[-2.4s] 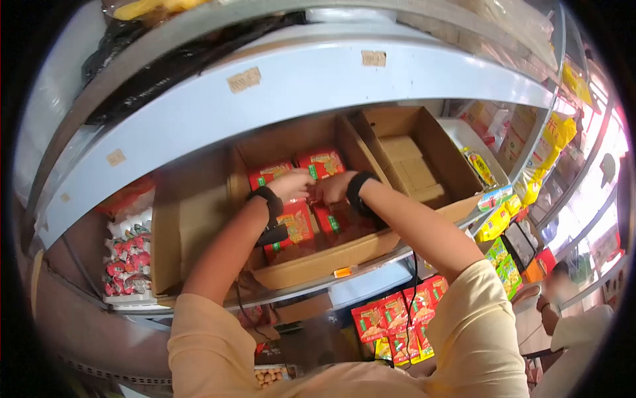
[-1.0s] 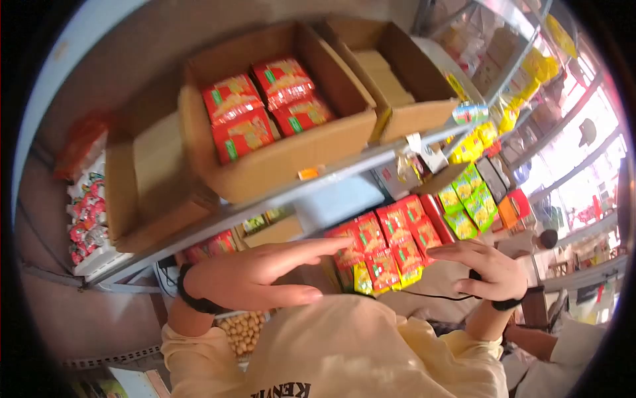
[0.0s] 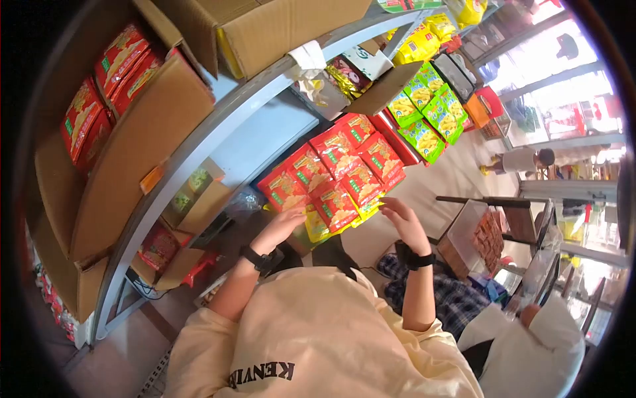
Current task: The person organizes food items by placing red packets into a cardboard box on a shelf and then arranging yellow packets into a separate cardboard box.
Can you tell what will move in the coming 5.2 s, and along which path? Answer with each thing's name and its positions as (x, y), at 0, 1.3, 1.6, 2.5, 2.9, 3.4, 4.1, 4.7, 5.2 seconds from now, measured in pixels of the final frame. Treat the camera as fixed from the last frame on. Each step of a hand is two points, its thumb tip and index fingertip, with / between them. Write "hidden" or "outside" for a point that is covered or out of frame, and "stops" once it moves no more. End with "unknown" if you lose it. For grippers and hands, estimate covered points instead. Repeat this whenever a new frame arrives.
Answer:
red snack packet: (336, 207) (339, 179) (317, 207) (84, 161) (83, 163) (88, 162) stops
left hand: (304, 216)/(306, 210) (331, 190)/(332, 185) (299, 231)/(299, 222) (63, 207)/(66, 200) (63, 205)/(73, 213) (80, 201)/(92, 221) (160, 299)/(142, 252) (302, 236)/(287, 205) (340, 176)/(342, 178)
right hand: (386, 210)/(381, 202) (364, 192)/(359, 182) (351, 230)/(346, 220) (77, 187)/(87, 163) (84, 184)/(89, 178) (90, 184)/(104, 174) (330, 199)/(318, 198) (381, 229)/(377, 228) (377, 158)/(384, 155)

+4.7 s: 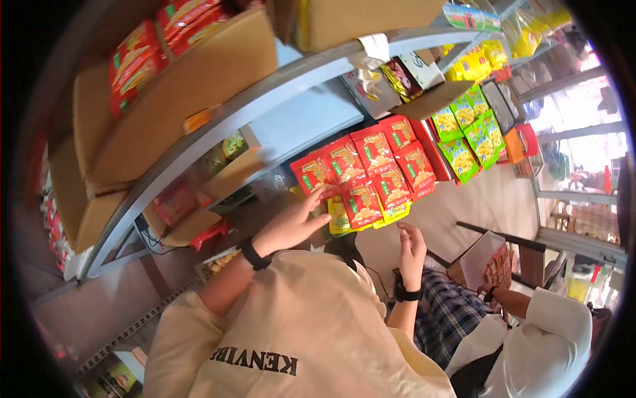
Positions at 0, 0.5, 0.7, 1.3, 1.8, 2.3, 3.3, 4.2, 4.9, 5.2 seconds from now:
red snack packet: (416, 167) (416, 160) (413, 166) (404, 194) (396, 178) (285, 191) (185, 42) (195, 34) (205, 39) (205, 39)
left hand: (330, 218)/(321, 185) (375, 174)/(375, 177) (398, 175)/(398, 179) (393, 198)/(391, 197) (377, 192)/(376, 190) (253, 248)/(250, 227) (167, 62)/(183, 74) (173, 68)/(188, 81) (215, 235)/(216, 210) (285, 236)/(286, 213)
right hand: (405, 232)/(401, 230) (413, 166)/(419, 165) (422, 171)/(434, 163) (418, 203)/(416, 203) (415, 198)/(409, 192) (313, 232)/(315, 211) (189, 35)/(209, 32) (210, 42)/(220, 41) (465, 199)/(450, 167) (470, 236)/(458, 202)

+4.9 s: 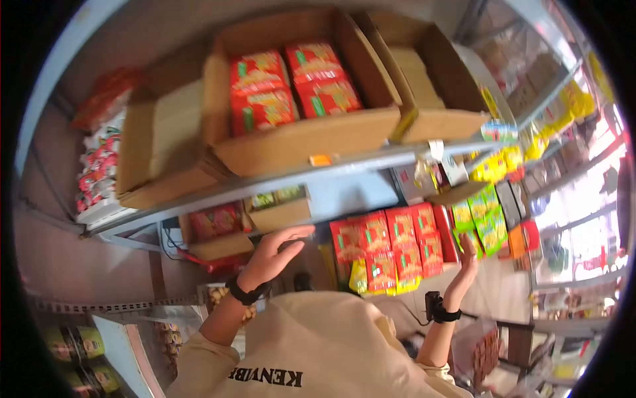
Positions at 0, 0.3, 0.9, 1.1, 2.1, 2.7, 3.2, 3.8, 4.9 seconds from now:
red snack packet: (348, 240) (348, 240) (348, 240) (348, 240) (354, 247) (372, 250) (354, 179) (261, 59) (258, 72)
left hand: (302, 246)/(309, 227) (337, 269)/(342, 253) (344, 263)/(343, 252) (340, 251)/(337, 249) (339, 251)/(342, 247) (352, 262)/(352, 261) (322, 216)/(321, 179) (227, 53)/(240, 52) (204, 212)/(262, 146)
right hand: (476, 255)/(467, 237) (476, 284)/(468, 264) (501, 317)/(506, 269) (402, 249)/(399, 244) (370, 259)/(367, 253) (387, 267)/(384, 254) (402, 219)/(423, 204) (278, 46)/(273, 52) (350, 182)/(323, 147)

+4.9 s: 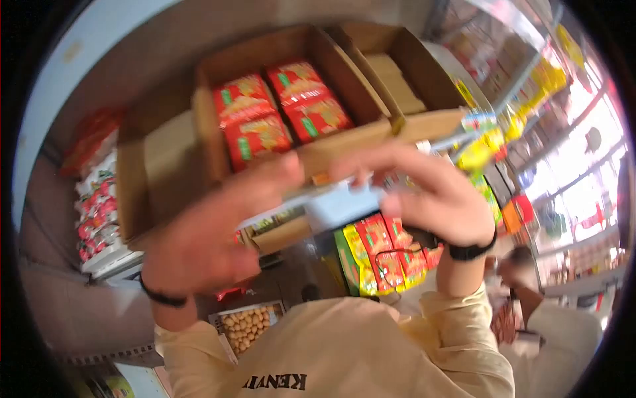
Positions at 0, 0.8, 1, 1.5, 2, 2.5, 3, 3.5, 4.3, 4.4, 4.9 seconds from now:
left hand: (256, 251)/(291, 182) (353, 282)/(356, 264) (367, 282)/(367, 265) (382, 266)/(374, 269) (376, 276)/(373, 279) (354, 287)/(348, 288) (358, 347)/(351, 343) (398, 323)/(388, 322) (363, 311)/(362, 310) (348, 308)/(349, 308) (368, 289)/(366, 287)
right hand: (381, 205)/(346, 177) (444, 299)/(442, 291) (450, 285)/(451, 278) (446, 259)/(443, 262) (418, 275)/(415, 275) (471, 298)/(469, 299) (491, 270)/(492, 268) (497, 265)/(498, 265) (455, 291)/(453, 293) (452, 293)/(450, 295) (415, 282)/(412, 279)

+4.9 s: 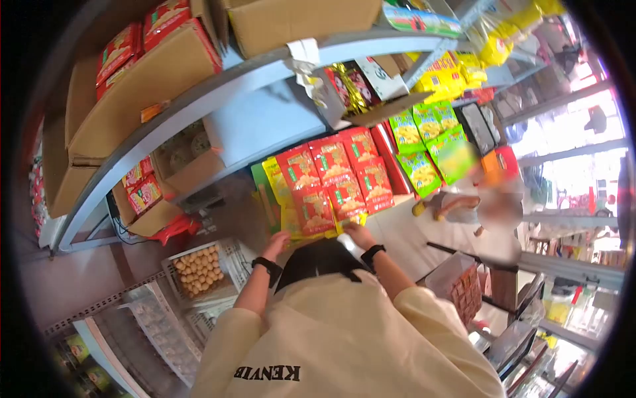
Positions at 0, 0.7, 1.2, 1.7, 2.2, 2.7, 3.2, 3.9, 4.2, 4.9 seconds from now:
red snack packet: (314, 211) (309, 222) (172, 95) (149, 32) (157, 43) (167, 42) stops
red snack packet: (375, 185) (375, 185) (375, 185) (375, 185) (375, 185) (375, 185) (375, 185) (374, 183) (368, 191) (290, 179)
left hand: (287, 233)/(289, 230) (294, 248)/(296, 239) (96, 202)/(78, 152) (114, 75)/(117, 52) (125, 60)/(132, 91) (125, 65)/(141, 68) (254, 187)/(269, 183) (360, 194)/(361, 195) (366, 196)/(369, 195) (240, 207)/(249, 198)
right hand: (345, 229)/(345, 225) (326, 246)/(317, 233) (186, 168)/(206, 94) (152, 26)/(154, 16) (157, 46)/(178, 51) (143, 47)/(155, 41) (369, 201)/(364, 199) (387, 193)/(394, 189) (380, 204)/(378, 201) (292, 215)/(290, 201)

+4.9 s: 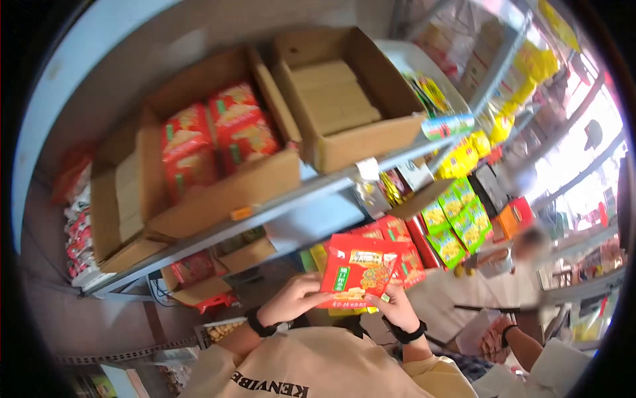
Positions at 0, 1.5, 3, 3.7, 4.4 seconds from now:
red snack packet: (359, 271) (172, 129) (181, 129) stops
red snack packet: (344, 255) (344, 255) (344, 255) (342, 253) (325, 279)
left hand: (331, 296)/(336, 289) (149, 151)/(158, 144) (308, 288)/(319, 278) (328, 265)/(329, 262) (309, 285)/(314, 278)
right hand: (367, 298)/(364, 289) (181, 161)/(176, 128) (383, 290)/(379, 275) (343, 280)/(348, 262) (345, 295)/(343, 283)

